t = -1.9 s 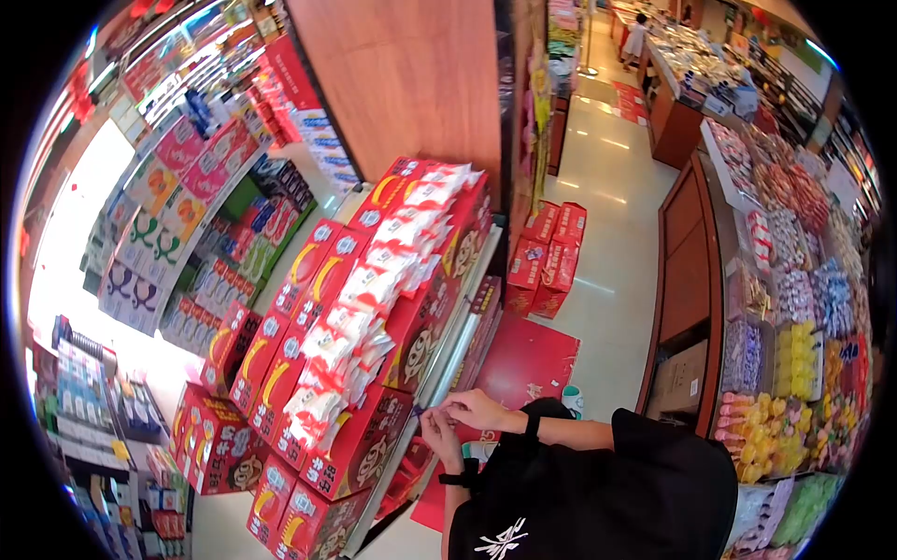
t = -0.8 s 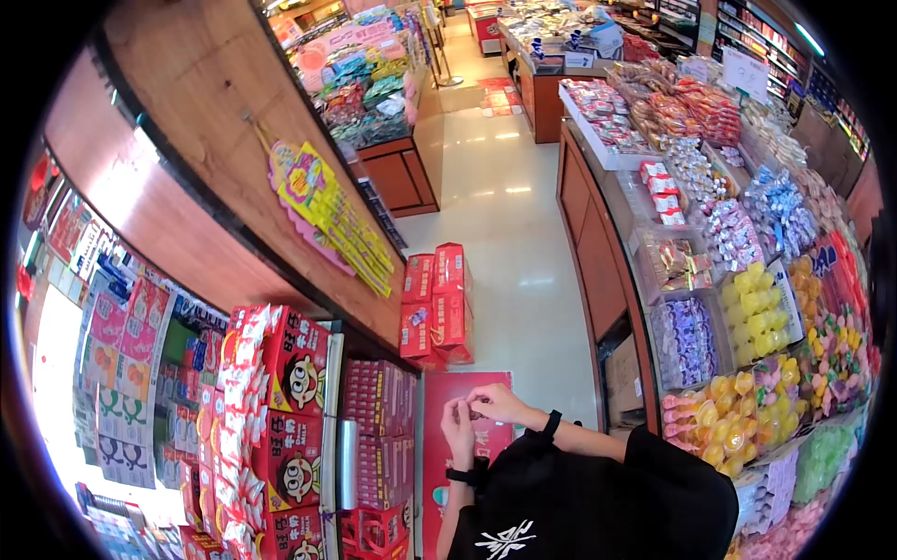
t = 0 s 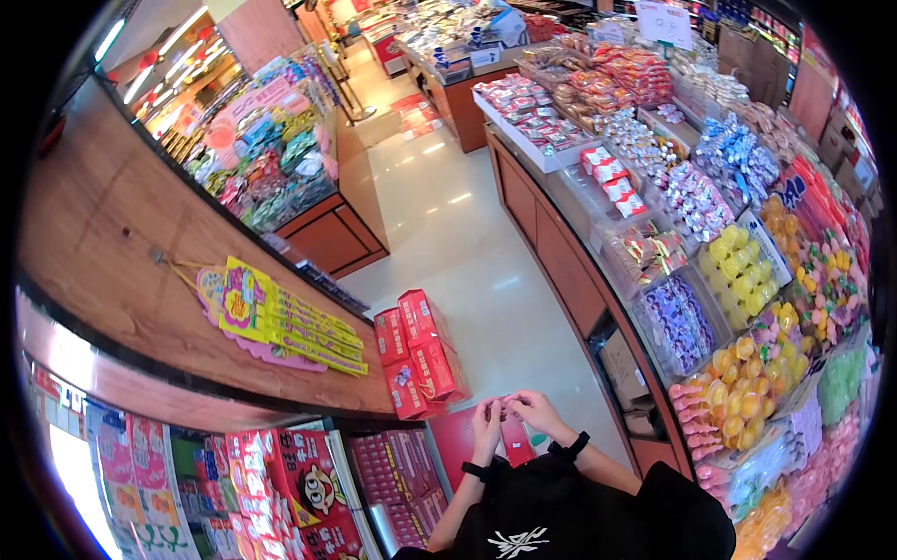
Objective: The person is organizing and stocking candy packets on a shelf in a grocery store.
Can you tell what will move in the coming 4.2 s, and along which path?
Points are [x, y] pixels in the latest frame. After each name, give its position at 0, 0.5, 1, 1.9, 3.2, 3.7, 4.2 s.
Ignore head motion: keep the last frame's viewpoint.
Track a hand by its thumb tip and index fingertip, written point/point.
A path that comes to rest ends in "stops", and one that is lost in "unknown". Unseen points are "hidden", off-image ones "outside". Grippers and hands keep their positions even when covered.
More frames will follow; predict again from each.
red and white candy packet: [629, 204] [629, 204] [629, 204] [629, 204] [629, 204] [631, 194] [646, 177]
left hand: [497, 399]/[500, 397] [468, 361]/[473, 359] [494, 342]/[499, 342] [594, 262]/[596, 265] [623, 171]/[627, 179] [629, 179]/[630, 185] [638, 166]/[640, 173]
right hand: [511, 399]/[505, 399] [486, 370]/[481, 368] [501, 346]/[497, 343] [602, 261]/[597, 261] [624, 167]/[625, 170] [624, 185]/[631, 196] [642, 172]/[643, 176]

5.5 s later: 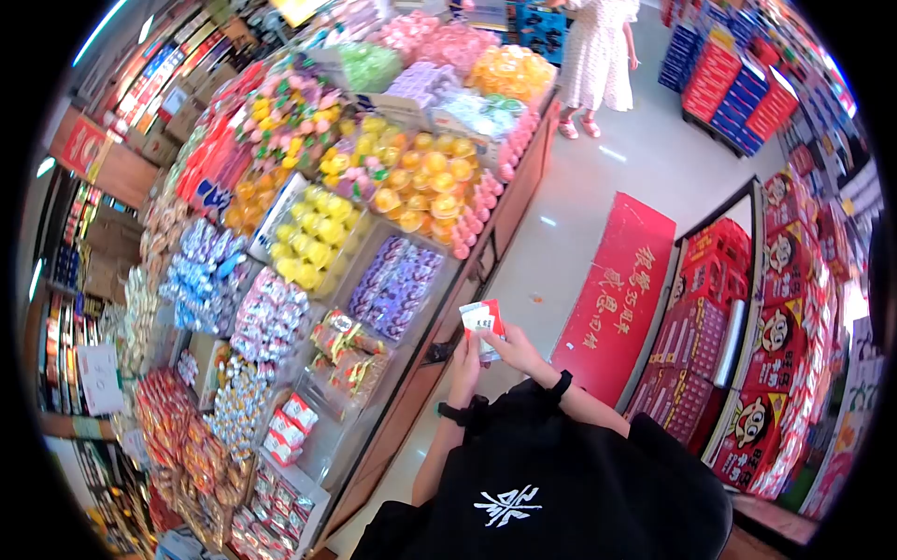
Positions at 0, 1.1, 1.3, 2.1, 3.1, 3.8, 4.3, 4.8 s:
red and white candy packet: [481, 319] [673, 280] [696, 280] [750, 258] [796, 276] [819, 257] [826, 270] [826, 270]
left hand: [473, 329]/[486, 330] [672, 276]/[674, 283] [698, 271]/[700, 274] [751, 241]/[752, 245] [804, 267]/[804, 269] [826, 244]/[826, 243] [828, 250]/[831, 249] [810, 266]/[809, 267]
right hand: [484, 329]/[480, 323] [686, 282]/[682, 278] [707, 279]/[706, 278] [757, 249]/[759, 250] [804, 276]/[807, 280] [829, 255]/[834, 267] [829, 257]/[830, 260] [812, 274]/[813, 276]

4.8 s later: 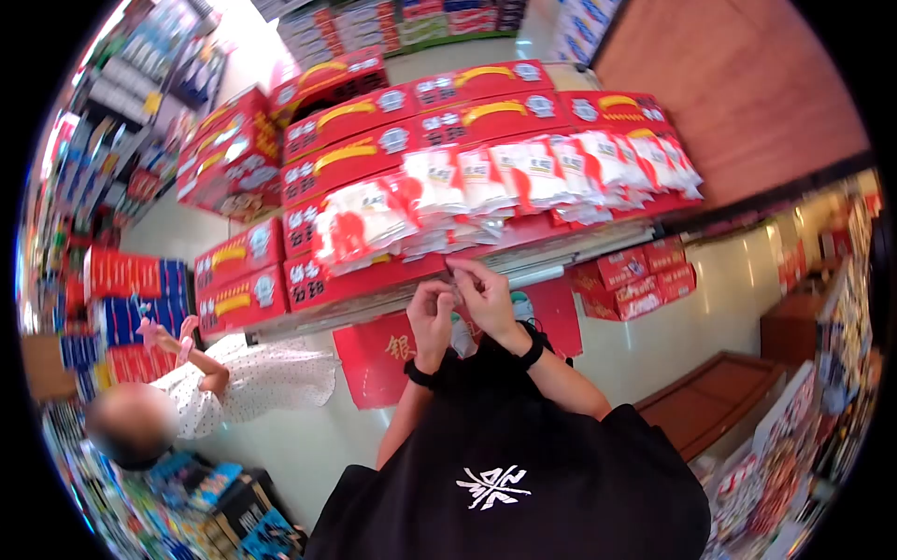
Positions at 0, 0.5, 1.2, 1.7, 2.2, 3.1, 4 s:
left hand: [448, 286]/[448, 285] [546, 285]/[544, 287] [685, 331]/[680, 334] [728, 370]/[723, 373] [741, 381]/[736, 382] [767, 400]/[762, 401] [778, 439]/[773, 440]
right hand: [458, 270]/[451, 259] [563, 296]/[557, 286] [688, 352]/[685, 344] [729, 387]/[727, 381] [735, 395]/[735, 389] [763, 407]/[763, 403] [774, 442]/[775, 438]

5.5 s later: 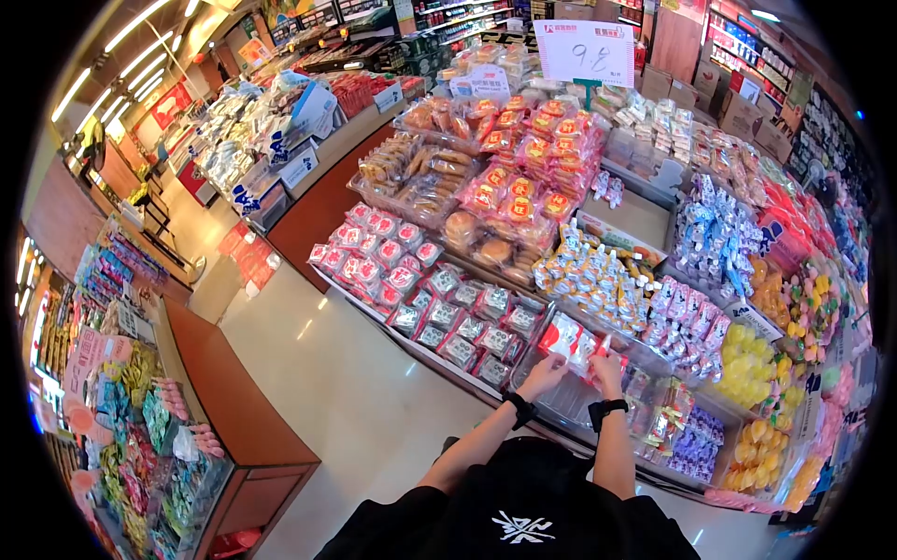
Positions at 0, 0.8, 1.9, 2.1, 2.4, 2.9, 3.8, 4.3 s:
red and white candy packet: [605, 357] [593, 401] [688, 513] [696, 533] [692, 552] outside outside hidden
left hand: [567, 362]/[564, 356] [583, 393]/[578, 392] [700, 521]/[695, 522] [700, 540]/[695, 541] [697, 557]/[691, 559] outside outside unknown
right hand: [591, 355]/[596, 354] [599, 402]/[588, 403] [693, 534]/[686, 535] [703, 555]/[696, 552] outside outside outside unknown

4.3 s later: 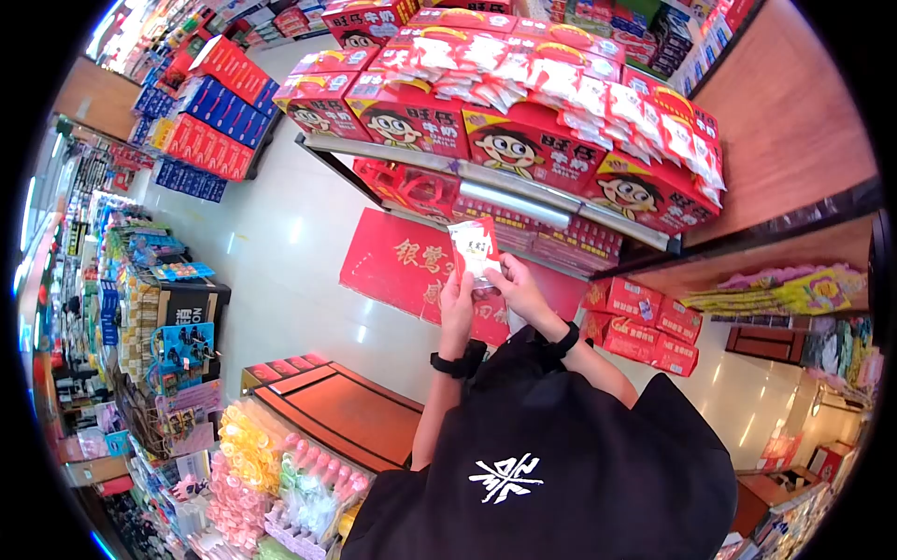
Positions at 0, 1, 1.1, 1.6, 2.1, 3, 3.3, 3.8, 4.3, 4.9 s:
red and white candy packet: [476, 251] [442, 73] [440, 62] [447, 51] [452, 42] hidden hidden hidden hidden hidden
left hand: [466, 269]/[476, 264] [426, 76]/[435, 72] [422, 64]/[432, 65] [424, 47]/[439, 66] [476, 125]/[479, 139] [586, 272]/[581, 275] [621, 344]/[615, 344] [648, 415]/[638, 417] [686, 432]/[676, 433] [707, 436]/[700, 434]
right hand: [487, 267]/[484, 261] [452, 66]/[454, 56] [448, 58]/[454, 45] [448, 48]/[460, 41] [484, 127]/[485, 126] [582, 294]/[582, 283] [622, 365]/[623, 357] [629, 427]/[633, 419] [672, 445]/[675, 439] [706, 440]/[708, 434]

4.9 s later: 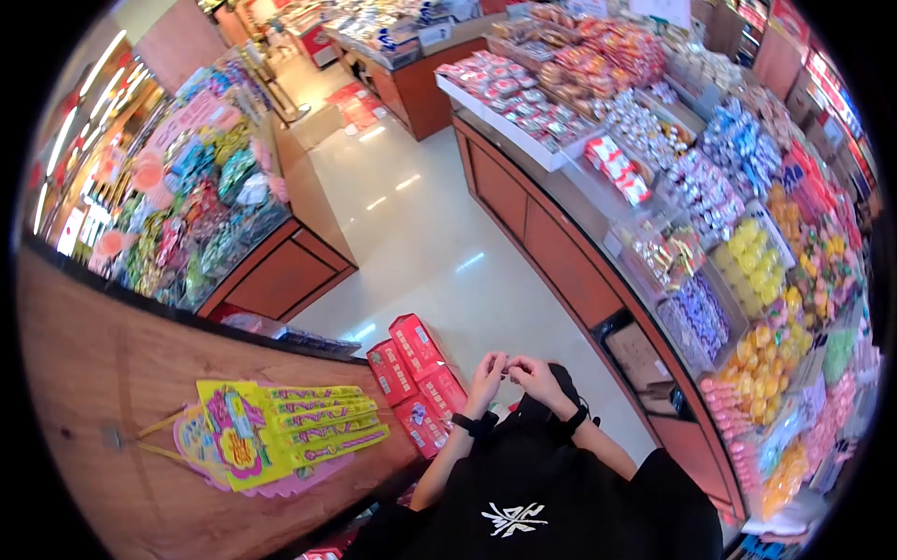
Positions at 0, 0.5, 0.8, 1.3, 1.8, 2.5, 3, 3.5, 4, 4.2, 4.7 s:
red and white candy packet: [603, 151] [603, 151] [603, 151] [603, 151] [603, 151] [608, 154] [617, 159] [631, 190] [655, 279] [659, 316] [663, 380]
left hand: [503, 354]/[506, 354] [527, 276]/[528, 281] [559, 230]/[562, 237] [590, 194]/[594, 202] [606, 125]/[609, 130] [606, 133]/[601, 134] [612, 130]/[615, 139] [629, 161]/[630, 170] [664, 251]/[660, 261] [669, 293]/[664, 304] [679, 372]/[674, 378]
right hand: [512, 366]/[504, 366] [541, 281]/[534, 282] [570, 236]/[564, 237] [597, 194]/[592, 197] [610, 127]/[606, 128] [607, 137]/[613, 146] [619, 132]/[621, 139] [635, 162]/[635, 169] [666, 260]/[666, 267] [671, 301]/[669, 307] [676, 383]/[673, 385]

